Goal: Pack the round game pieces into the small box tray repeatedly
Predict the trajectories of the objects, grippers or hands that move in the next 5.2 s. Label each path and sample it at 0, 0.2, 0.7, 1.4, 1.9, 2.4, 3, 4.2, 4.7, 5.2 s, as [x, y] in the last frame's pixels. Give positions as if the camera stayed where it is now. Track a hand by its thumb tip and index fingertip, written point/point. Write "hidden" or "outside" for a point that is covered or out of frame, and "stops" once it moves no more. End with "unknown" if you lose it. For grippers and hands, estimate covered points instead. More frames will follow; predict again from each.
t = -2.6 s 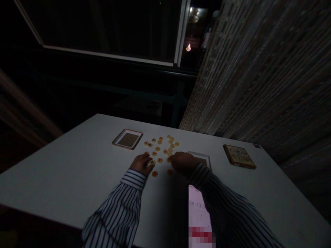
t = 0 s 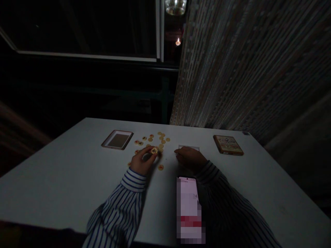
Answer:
round wooden game piece with dark character: [155, 151] [159, 151] [168, 153] [178, 151] hidden hidden hidden hidden hidden hidden
left hand: [156, 153]/[154, 147] [161, 154]/[159, 148] [169, 156]/[168, 149] [181, 152]/[181, 147] [187, 155]/[187, 151] [186, 155]/[187, 155] [178, 153]/[179, 152] [179, 159]/[181, 156] stops
right hand: [178, 157]/[175, 152] [180, 157]/[177, 153] [185, 158]/[182, 156] [191, 156]/[187, 154] [191, 158]/[186, 153] [188, 160]/[186, 155] [194, 158]/[193, 151] [197, 153]/[196, 150] [198, 155]/[196, 151] [197, 154]/[195, 153]

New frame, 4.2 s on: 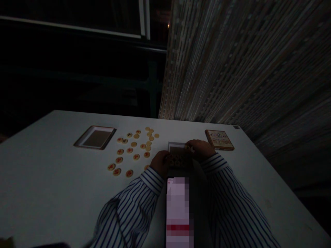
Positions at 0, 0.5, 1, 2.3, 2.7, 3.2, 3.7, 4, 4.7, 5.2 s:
right hand: [187, 150]/[187, 146] [189, 152]/[187, 148] [187, 151]/[186, 149] [188, 152]/[188, 153] [189, 153]/[188, 154] [189, 153]/[188, 153] [189, 153]/[188, 153] [190, 153]/[187, 153] [190, 149]/[189, 147] [190, 149]/[189, 147]

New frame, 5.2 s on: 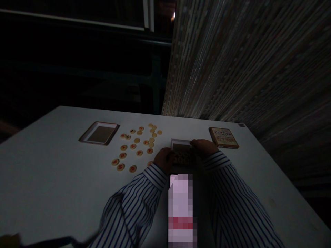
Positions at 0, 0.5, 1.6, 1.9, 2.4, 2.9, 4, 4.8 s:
left hand: [171, 155]/[174, 153] [172, 156]/[174, 153] [171, 155]/[173, 151] [169, 151]/[171, 149] [162, 144]/[163, 139] [140, 127]/[140, 126] [127, 138]/[128, 133] [127, 139]/[129, 135]
right hand: [193, 147]/[192, 144] [193, 146]/[192, 144] [193, 145]/[192, 144] [192, 146]/[192, 144] [192, 146]/[192, 144] [189, 145]/[187, 144] [153, 141]/[152, 141] [151, 145]/[151, 144]

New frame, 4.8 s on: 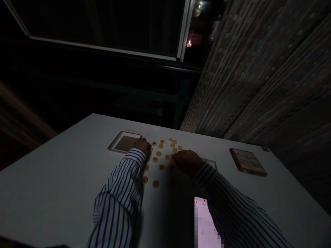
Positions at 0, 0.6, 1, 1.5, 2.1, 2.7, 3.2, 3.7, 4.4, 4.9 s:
round wooden game piece with dark character: [149, 147] [154, 144] [159, 140] [170, 140] [178, 143] [189, 149] [193, 150] [202, 147] [206, 150] [208, 151]
left hand: [149, 152]/[151, 148] [156, 146]/[155, 142] [160, 142]/[160, 137] [171, 145]/[172, 139] [179, 147]/[180, 140] [189, 152]/[191, 145] [193, 154]/[194, 147] [203, 149]/[201, 143] [206, 152]/[205, 147] [208, 153]/[206, 148]
right hand: [177, 162]/[175, 161] [179, 160]/[175, 159] [181, 160]/[177, 157] [188, 162]/[184, 157] [199, 157]/[195, 152] [207, 157]/[202, 151] [213, 157]/[207, 151] [218, 155]/[211, 150] [214, 153]/[208, 148] [214, 155]/[208, 149]

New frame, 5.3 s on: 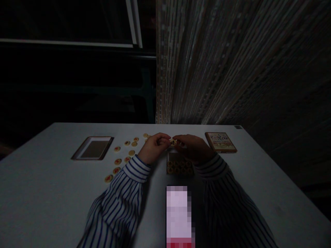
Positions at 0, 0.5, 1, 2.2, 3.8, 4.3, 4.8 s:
left hand: [172, 144]/[171, 139] [173, 145]/[172, 141] [174, 147]/[173, 141] [167, 156]/[167, 151] stops
right hand: [175, 146]/[172, 140] [175, 149]/[172, 143] [177, 152]/[175, 146] [183, 155]/[181, 147] [181, 158]/[182, 157] [182, 160]/[182, 158] unknown

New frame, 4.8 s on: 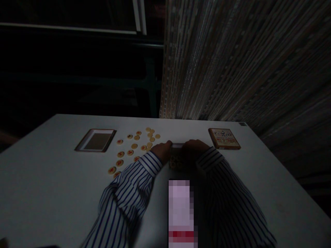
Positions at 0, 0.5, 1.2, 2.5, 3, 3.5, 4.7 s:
plain round wooden game piece: [134, 146] [134, 146] hidden hidden hidden hidden [133, 135]
left hand: [170, 151]/[171, 145] [170, 151]/[171, 146] [159, 141]/[161, 134] [137, 135]/[137, 134] [134, 147]/[135, 144] [135, 147]/[136, 146] [133, 138]/[135, 134]

